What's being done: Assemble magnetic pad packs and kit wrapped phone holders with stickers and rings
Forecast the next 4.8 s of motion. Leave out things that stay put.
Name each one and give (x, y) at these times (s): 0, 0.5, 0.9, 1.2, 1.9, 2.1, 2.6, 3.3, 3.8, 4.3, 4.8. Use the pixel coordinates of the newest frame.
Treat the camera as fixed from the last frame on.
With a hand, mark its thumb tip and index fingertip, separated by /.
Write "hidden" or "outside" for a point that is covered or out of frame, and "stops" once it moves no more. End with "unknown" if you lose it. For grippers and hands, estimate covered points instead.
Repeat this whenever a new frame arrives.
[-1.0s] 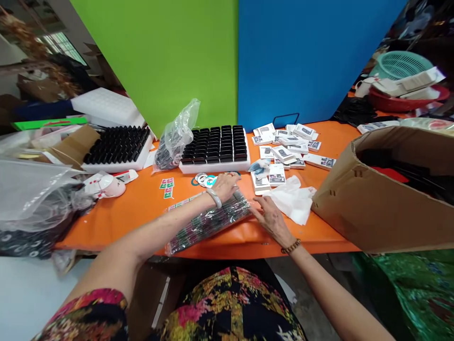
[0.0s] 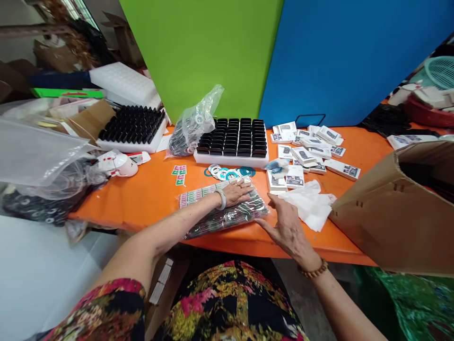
left hand: (249, 197)/(254, 189) (229, 198)/(234, 190) (227, 197)/(234, 190) (227, 199)/(232, 191) (211, 206)/(215, 193) (215, 212)/(217, 199) (216, 220)/(220, 216) (214, 219)/(212, 217) (210, 221)/(207, 218) (210, 220)/(208, 216) (207, 217)/(208, 217)
right hand: (256, 219)/(263, 197) (239, 212)/(239, 218) (251, 247)/(245, 245) (225, 236)/(229, 211) (220, 263)/(212, 265) (218, 262)/(210, 255) (233, 267)/(225, 246) (230, 228)/(223, 225) (227, 222)/(223, 221) (227, 224)/(225, 226) (226, 229)/(221, 228)

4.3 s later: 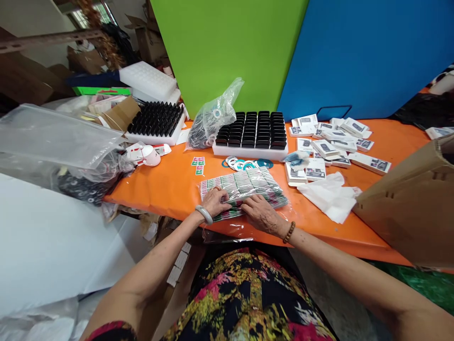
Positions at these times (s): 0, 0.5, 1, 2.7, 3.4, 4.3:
clear plastic bag of pink and green sticker sheets: (242, 193) (244, 196) (243, 195) (237, 206) (239, 201) (239, 201)
bunch of pink and green sticker strips: hidden hidden hidden (270, 177) (207, 172) (149, 165)
left hand: (230, 206)/(228, 202) (227, 202)/(228, 203) (230, 206)/(227, 203) (227, 181)/(227, 170) (200, 179)/(200, 174) (139, 168)/(141, 167)
right hand: (246, 210)/(245, 212) (246, 213)/(241, 213) (248, 212)/(240, 209) (294, 181)/(292, 183) (217, 174)/(214, 172) (159, 165)/(154, 150)

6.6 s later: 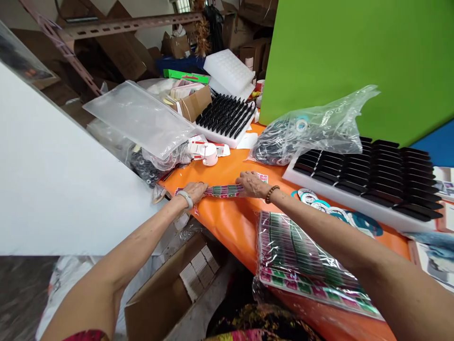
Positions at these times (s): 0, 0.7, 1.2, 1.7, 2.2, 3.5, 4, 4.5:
bunch of pink and green sticker strips: (220, 191) (220, 192) (219, 193) (227, 190) (214, 183) (231, 197) (213, 191) (236, 196)
left hand: (206, 193)/(206, 192) (226, 196)/(224, 190) (227, 195)/(225, 192) (237, 194)/(235, 191) (225, 188)/(226, 187) (235, 200)/(234, 197) (219, 192)/(221, 192) (247, 199)/(245, 196)
right hand: (238, 195)/(237, 184) (238, 193)/(238, 190) (237, 194)/(238, 192) (250, 195)/(253, 195) (288, 178)/(285, 178) (249, 201)/(248, 195) (269, 183)/(272, 183) (260, 195)/(261, 175)

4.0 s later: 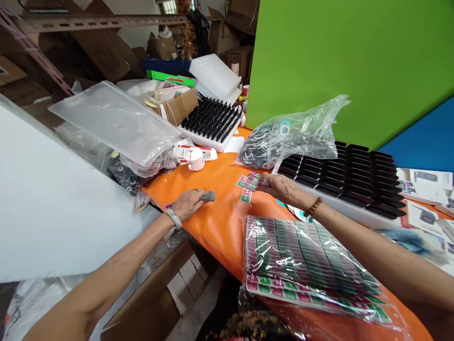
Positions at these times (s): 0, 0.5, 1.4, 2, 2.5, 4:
bunch of pink and green sticker strips: (199, 198) (223, 203) (224, 206) (226, 204) (213, 200) (226, 216)
left hand: (206, 200)/(207, 199) (235, 205)/(232, 202) (221, 213)/(220, 208) (224, 208)/(228, 205) (212, 204)/(213, 203) (227, 220)/(225, 215)
right hand: (255, 189)/(258, 189) (246, 201)/(247, 180) (230, 215)/(234, 207) (235, 214)/(241, 211) (257, 183)/(261, 179) (229, 221)/(234, 221)

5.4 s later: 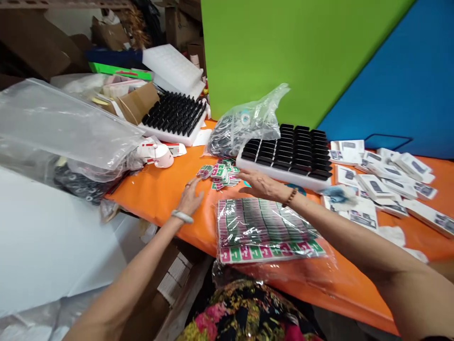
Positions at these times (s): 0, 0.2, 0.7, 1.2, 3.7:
clear plastic bag of pink and green sticker sheets: (266, 232) (266, 232) (268, 232) (269, 224) (255, 230)
left hand: (203, 192)/(203, 179) (213, 231)/(212, 210) (225, 273)/(230, 246) (229, 226)/(227, 230) (202, 210)/(193, 214)
right hand: (240, 192)/(234, 182) (280, 249)/(271, 234) (316, 264)/(306, 260) (327, 237)/(322, 237) unknown

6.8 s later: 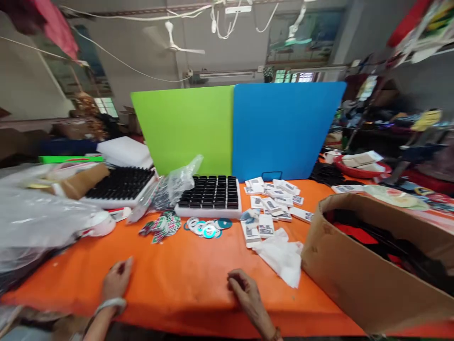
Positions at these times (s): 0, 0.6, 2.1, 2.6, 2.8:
black square magnetic pad: hidden hidden (230, 203) (234, 256) (237, 271)
left hand: (127, 259)/(127, 267) (126, 264)/(127, 271) (196, 219)/(203, 212) stops
right hand: (228, 278)/(227, 278) (221, 280)/(225, 278) (232, 199)/(232, 201) (233, 245)/(234, 250) (237, 260)/(236, 263)

